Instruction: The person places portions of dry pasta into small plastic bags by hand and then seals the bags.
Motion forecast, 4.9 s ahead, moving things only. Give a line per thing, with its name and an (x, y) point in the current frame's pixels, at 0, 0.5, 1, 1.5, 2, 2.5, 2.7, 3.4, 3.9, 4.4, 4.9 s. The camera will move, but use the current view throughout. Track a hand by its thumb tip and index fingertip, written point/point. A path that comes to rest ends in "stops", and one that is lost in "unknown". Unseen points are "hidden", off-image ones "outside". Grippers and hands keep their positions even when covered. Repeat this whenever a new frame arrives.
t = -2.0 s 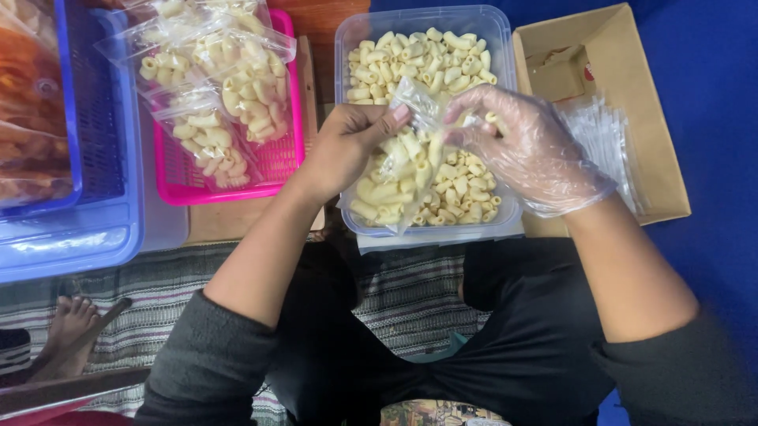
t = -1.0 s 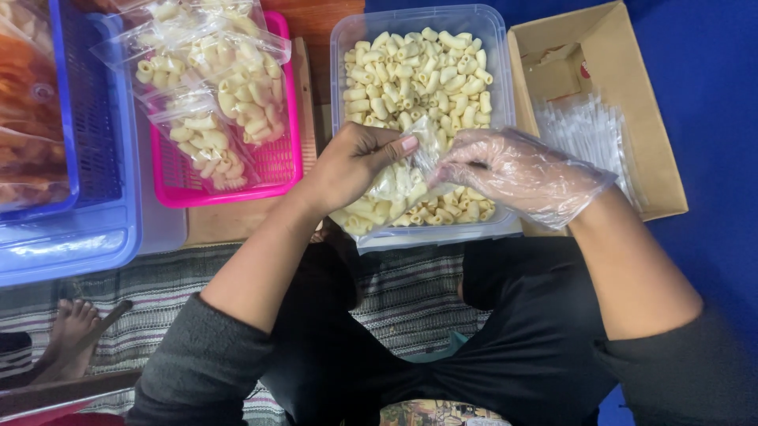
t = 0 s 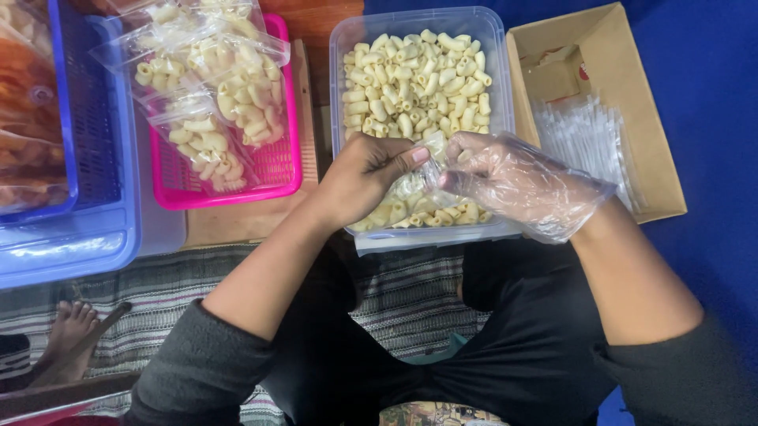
clear zip bag of macaroni: (400, 192) (410, 190) (402, 165) (394, 159) (397, 165) (396, 162) (401, 171) (406, 187) (410, 186) (412, 174) (414, 185)
macaroni piece: hidden hidden (511, 109) (448, 108) (440, 123) (437, 139) hidden hidden hidden hidden hidden
left hand: (420, 154)/(412, 181) (426, 158)/(420, 181) (418, 113)/(378, 141) (408, 105)/(368, 140) (414, 114)/(374, 143) (411, 109)/(372, 142) (417, 126)/(418, 155) (422, 143)/(419, 166) (426, 140)/(427, 160) (429, 122)/(387, 156) (436, 141)/(436, 160)
right hand: (436, 182)/(450, 203) (433, 178)/(457, 197) (513, 75)/(488, 56) (444, 125)/(446, 89) (450, 130)/(436, 103) (443, 126)/(429, 97) (438, 150)/(429, 122) (440, 171)/(438, 163) (444, 163)/(436, 149) (451, 151)/(447, 112) (439, 173)/(422, 163)

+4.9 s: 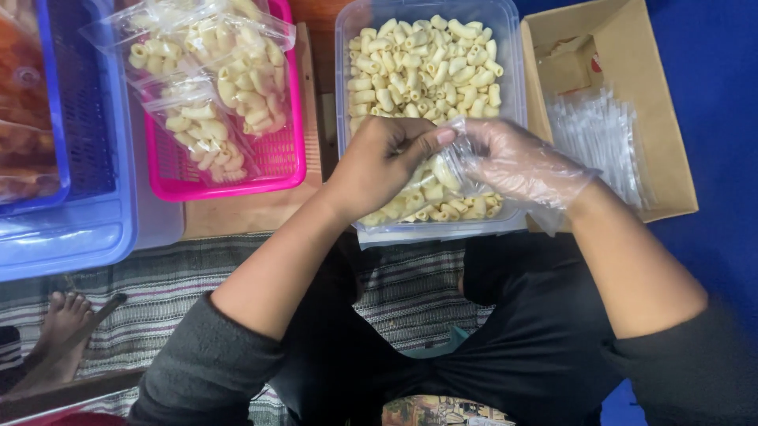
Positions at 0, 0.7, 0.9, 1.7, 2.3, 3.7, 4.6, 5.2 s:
clear zip bag of macaroni: (423, 181) (416, 169) (419, 170) (426, 175) (418, 167) (418, 184) (415, 185) (405, 184)
left hand: (448, 136)/(447, 155) (438, 118)/(416, 154) (433, 120)/(435, 142) (446, 126)/(449, 144) (435, 116)/(441, 133) (457, 135)/(446, 130) (456, 132)/(446, 131) (459, 144)/(448, 117)
right hand: (449, 168)/(430, 158) (459, 150)/(440, 116) (447, 149)/(430, 135) (456, 167)/(430, 116) (454, 150)/(441, 123) (465, 175)/(434, 125) (459, 185)/(421, 131) (456, 178)/(426, 126)

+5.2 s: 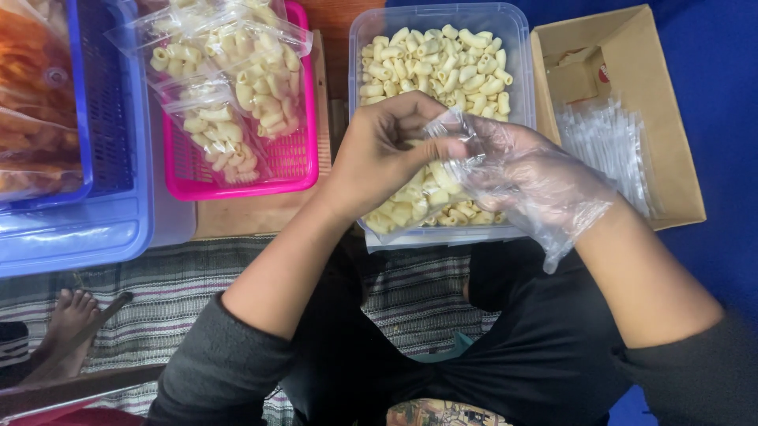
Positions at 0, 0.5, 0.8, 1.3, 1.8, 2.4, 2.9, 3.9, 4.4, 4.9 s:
clear zip bag of macaroni: (419, 189) (410, 211) (411, 192) (421, 199) (444, 194) (446, 210) (459, 218) (458, 241) (465, 231) (458, 204)
left hand: (475, 151)/(464, 125) (472, 169)/(466, 151) (448, 128)/(437, 130) (464, 139)/(453, 140) (464, 154)/(459, 154) (459, 153)/(458, 149) (458, 156)/(453, 156) (445, 182)/(442, 185) (442, 173)/(439, 173) (433, 161)/(432, 160)
right hand: (469, 184)/(440, 133) (461, 175)/(433, 124) (474, 142)/(435, 103) (452, 159)/(449, 113) (468, 142)/(470, 105) (471, 158)/(457, 143) (485, 143)/(459, 138) (454, 165)/(449, 173) (450, 155)/(452, 154) (455, 138)/(458, 138)

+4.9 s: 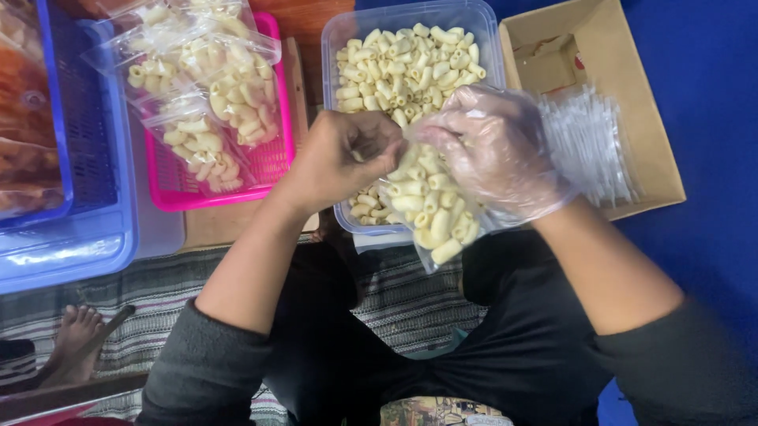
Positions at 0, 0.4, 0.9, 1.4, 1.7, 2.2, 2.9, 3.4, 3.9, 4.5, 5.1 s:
clear zip bag of macaroni: (431, 196) (431, 212) (440, 197) (448, 178) (448, 184) (440, 193) (435, 189) (425, 142) (407, 101) (396, 106) (397, 92)
left hand: (404, 155)/(403, 155) (411, 169)/(410, 166) (407, 147)/(412, 144) (409, 139)/(398, 154) (405, 141)/(396, 155) (407, 139)/(407, 144) (417, 133)/(417, 118) (428, 145)/(420, 146) (402, 136)/(388, 87) (405, 133)/(389, 101) (384, 98)/(358, 47)
right hand: (424, 132)/(428, 132) (410, 154)/(414, 154) (422, 120)/(425, 125) (438, 106)/(446, 104) (435, 109)/(442, 108) (422, 114)/(424, 119) (437, 118)/(439, 121) (428, 121)/(415, 84) (393, 128)/(438, 54) (397, 165)/(386, 118) (419, 145)/(421, 76)

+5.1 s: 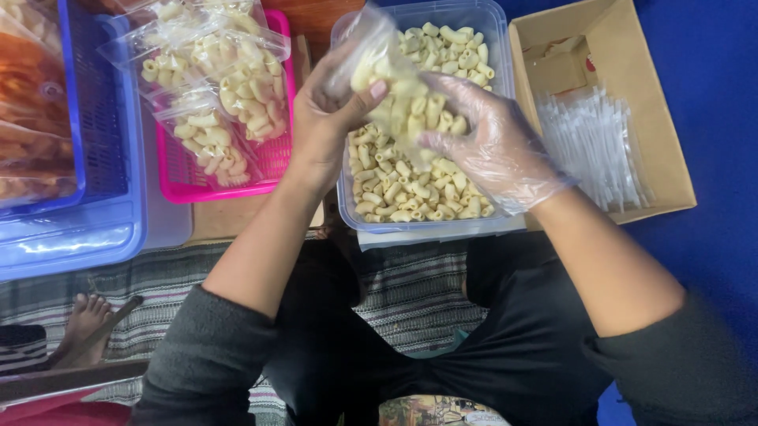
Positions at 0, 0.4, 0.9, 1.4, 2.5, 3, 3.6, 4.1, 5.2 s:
clear zip bag of macaroni: (397, 89) (356, 86) (234, 109) (247, 117) (248, 121) (242, 122) (247, 122) stops
clear zip bag of macaroni: (208, 137) (208, 137) (208, 137) (208, 137) (167, 136) (169, 128) (188, 120) (195, 116) (195, 114)
left hand: (383, 94)/(359, 43) (365, 108)/(350, 77) (244, 125)/(187, 132) (256, 143)/(244, 117) (253, 146)/(235, 151) (247, 150)/(226, 153) (261, 144)/(225, 143) (266, 149)/(232, 151) (291, 131)/(247, 152)
right hand: (417, 142)/(420, 72) (402, 183)/(415, 97) (431, 198)/(432, 137) (431, 204)/(432, 152) (427, 204)/(435, 156) (428, 206)/(434, 158) (563, 118)/(579, 84) (564, 160)/(575, 125) (532, 88)/(526, 82)

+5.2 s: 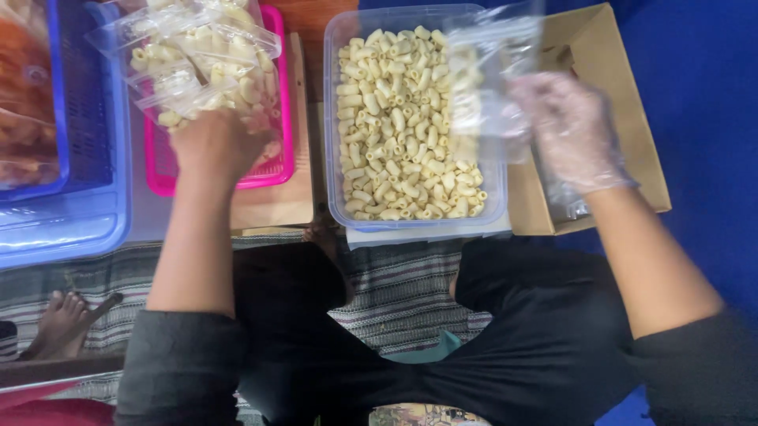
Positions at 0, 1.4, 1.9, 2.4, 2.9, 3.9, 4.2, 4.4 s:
clear zip bag of macaroni: (237, 112) (224, 125) stops
empty clear zip bag: (491, 85) (362, 106) (367, 110) (357, 118) (371, 146) (362, 142) (371, 134) (377, 130)
left hand: (281, 127)/(235, 146) (417, 143)/(370, 51) (416, 153)/(374, 61) (422, 159)/(387, 74) (435, 182)/(413, 104) (413, 180)/(401, 111) (423, 168)/(403, 95) (421, 157)/(398, 93)
right hand: (516, 90)/(511, 85) (405, 113)/(385, 105) (413, 93)/(394, 88) (414, 112)/(400, 94) (403, 157)/(397, 157) (380, 159)/(383, 160) (389, 125)/(380, 132) (402, 117)/(392, 122)

